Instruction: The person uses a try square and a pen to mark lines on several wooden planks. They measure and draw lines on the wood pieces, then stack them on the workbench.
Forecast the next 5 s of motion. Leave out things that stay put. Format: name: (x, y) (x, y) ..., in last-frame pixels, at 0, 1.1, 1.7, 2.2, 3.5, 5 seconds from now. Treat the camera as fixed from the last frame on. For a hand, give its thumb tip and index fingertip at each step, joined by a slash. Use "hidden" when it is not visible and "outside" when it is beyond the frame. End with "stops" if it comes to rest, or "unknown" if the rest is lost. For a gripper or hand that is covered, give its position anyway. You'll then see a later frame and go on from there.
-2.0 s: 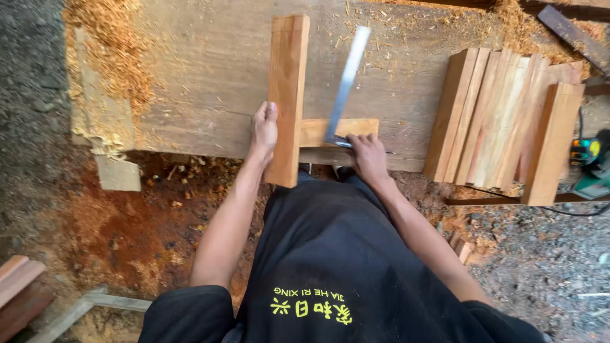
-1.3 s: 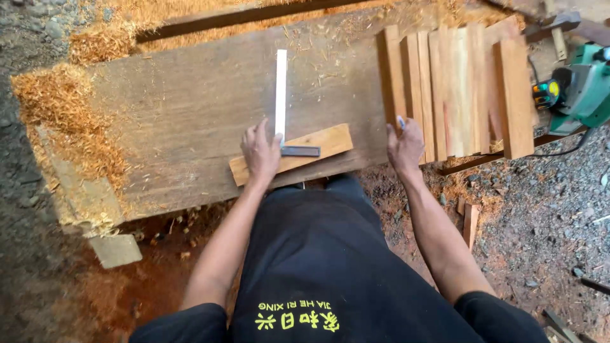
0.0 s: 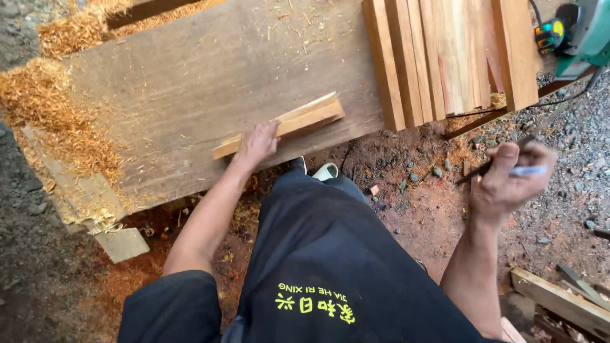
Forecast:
metal try square: (496, 162) (371, 143) (315, 103) (325, 98) (326, 101) (316, 106)
blue ballpoint pen: (526, 171) (408, 137) (345, 141) (375, 126) (342, 88) (350, 97)
left hand: (276, 136)/(277, 123) (270, 157)/(253, 102) (281, 86)/(287, 88) (306, 87)/(305, 76) (307, 91)/(308, 79) (296, 95)/(297, 84)
right hand: (516, 149)/(518, 150) (385, 123)/(389, 120) (336, 146)/(338, 152) (369, 125)/(368, 132) (342, 94)/(340, 87) (349, 100)/(348, 97)

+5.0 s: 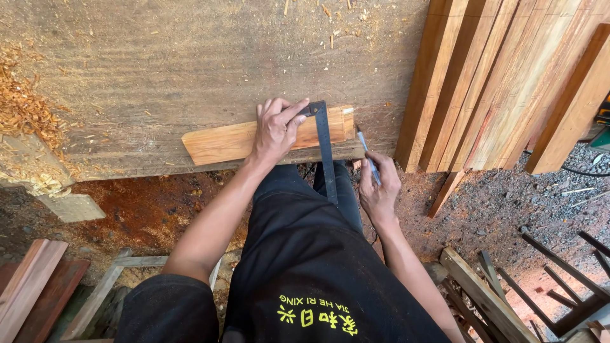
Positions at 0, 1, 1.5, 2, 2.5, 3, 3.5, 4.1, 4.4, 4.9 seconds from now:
orange wooden plank with a dark knot: (269, 135) (269, 135) (269, 135) (269, 135) (269, 135) (269, 135) (269, 135) (269, 135) (269, 135) (275, 151)
metal try square: (324, 140) (327, 140) (326, 141) (326, 139) (325, 139) (326, 140) (326, 142) (325, 144) (344, 173) (406, 183)
blue ballpoint pen: (368, 155) (353, 158) (351, 154) (346, 148) (347, 148) (349, 169) (347, 159) (367, 147) (355, 195) (399, 212)
left hand: (304, 118)/(308, 104) (308, 116)/(311, 103) (307, 117)/(310, 104) (307, 118)/(310, 104) (307, 117)/(311, 103) (307, 116)/(311, 102) (306, 117)/(310, 102) (306, 118)/(309, 105) (322, 162)/(324, 140) (279, 161)/(288, 140)
right hand: (366, 159)/(366, 154) (352, 162)/(352, 154) (351, 158)/(349, 150) (345, 153)/(344, 146) (345, 151)/(344, 145) (347, 172)/(345, 167) (343, 157)/(342, 159) (364, 138)/(356, 138) (342, 190)/(342, 195) (394, 196)/(382, 195)

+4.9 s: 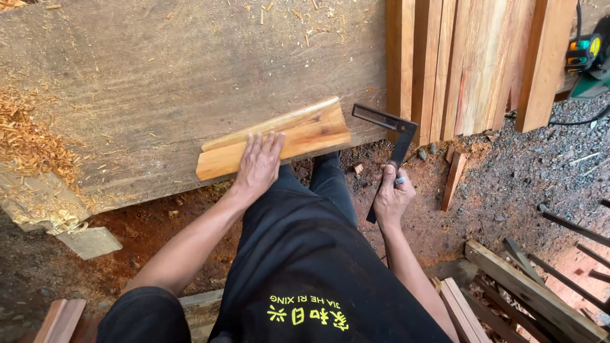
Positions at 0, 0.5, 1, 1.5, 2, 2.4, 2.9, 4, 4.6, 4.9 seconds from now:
orange wooden plank with a dark knot: (274, 150) (275, 148) (277, 147) (277, 147) (277, 148) (277, 148) (276, 150) (281, 133) (270, 129) (270, 129)
metal try square: (399, 151) (334, 147) (338, 152) (338, 150) (339, 150) (338, 150) (339, 153) (490, 264) (339, 123) (329, 106)
blue ballpoint pen: (399, 180) (350, 168) (381, 167) (369, 156) (360, 156) (360, 154) (377, 180) hidden (351, 176) (337, 159)
left hand: (279, 159)/(283, 137) (319, 140)/(317, 112) (315, 133)/(321, 115) (315, 135)/(321, 117) (316, 135)/(321, 117) (316, 134)/(321, 117) (311, 135)/(316, 120) (283, 138)/(290, 123) (332, 182)/(330, 136) (318, 159)/(335, 137)
right hand: (391, 165)/(381, 168) (339, 158)/(330, 165) (387, 161)/(372, 160) (374, 164)/(369, 153) (361, 164)/(359, 153) (362, 161)/(358, 152) (376, 169)/(366, 175) (466, 300)/(463, 277) (344, 165)/(340, 166) (329, 146)/(326, 149)

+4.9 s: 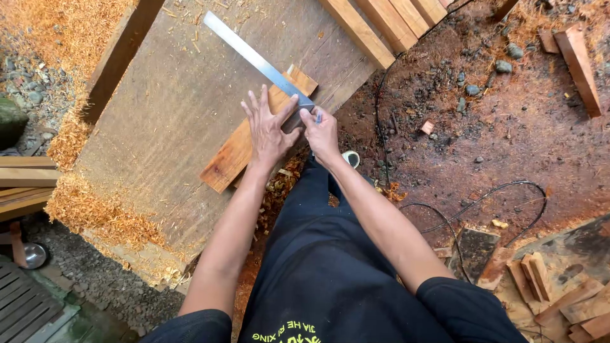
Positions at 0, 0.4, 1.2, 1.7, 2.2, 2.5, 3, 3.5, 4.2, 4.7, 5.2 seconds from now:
metal try square: (273, 73) (273, 69) (272, 69) (271, 68) (272, 67) (269, 65) (265, 64) (268, 64) (261, 75) stops
blue ballpoint pen: (317, 118) (319, 112) (319, 110) (318, 111) (318, 109) (343, 100) (298, 75) (320, 94) (312, 118) stops
right hand: (301, 110)/(300, 115) (302, 105)/(302, 108) (302, 103)/(301, 108) (301, 102)/(301, 108) (302, 102)/(300, 108) (338, 98)/(329, 104) (299, 81)/(290, 71) (319, 99)/(311, 94) (295, 115)/(295, 114) stops

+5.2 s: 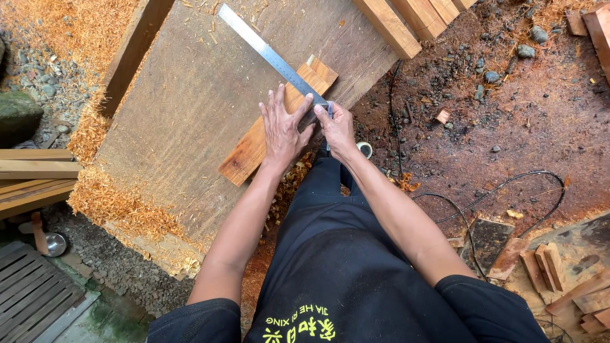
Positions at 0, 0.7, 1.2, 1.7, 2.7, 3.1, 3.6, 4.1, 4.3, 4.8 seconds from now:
orange wooden plank with a dark knot: (278, 122) (278, 122) (278, 122) (278, 122) (278, 122) (278, 122) (268, 128) (271, 135) stops
metal try square: (283, 68) (283, 67) (283, 69) (281, 68) (280, 68) (277, 65) (337, 52) (283, 73) (267, 78) (270, 71)
blue ballpoint pen: (330, 114) (330, 113) (351, 118) (325, 81) (339, 97) (343, 111) (382, 107) (335, 114) (320, 115) (322, 111)
left hand: (312, 127)/(312, 97) (313, 126)/(312, 96) (311, 127)/(311, 97) (311, 125)/(314, 99) (310, 128)/(311, 99) (308, 125)/(309, 98) (277, 143)/(254, 128) (284, 138)/(267, 111) (305, 136)/(292, 102) (301, 127)/(302, 100)
right hand: (315, 106)/(313, 108) (314, 105)/(312, 108) (345, 115)/(337, 123) (331, 85)/(320, 78) (340, 98)/(335, 96) (336, 110)/(336, 106) (369, 102)/(365, 104) (319, 111)/(317, 113) (302, 110)/(300, 115) (302, 105)/(302, 109)

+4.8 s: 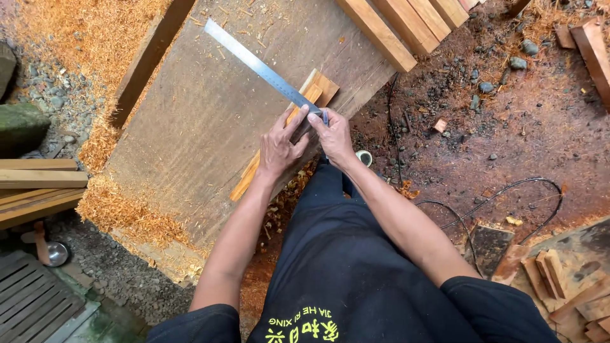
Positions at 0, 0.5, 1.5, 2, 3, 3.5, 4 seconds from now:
blue ballpoint pen: (326, 119) (325, 116) (325, 116) (351, 123) (330, 100) (338, 103) (327, 96)
right hand: (308, 113)/(307, 117) (308, 110)/(306, 112) (307, 110)/(305, 113) (345, 121)/(337, 128) (328, 102)/(321, 96) (337, 102)/(331, 104) (328, 98)/(319, 95)

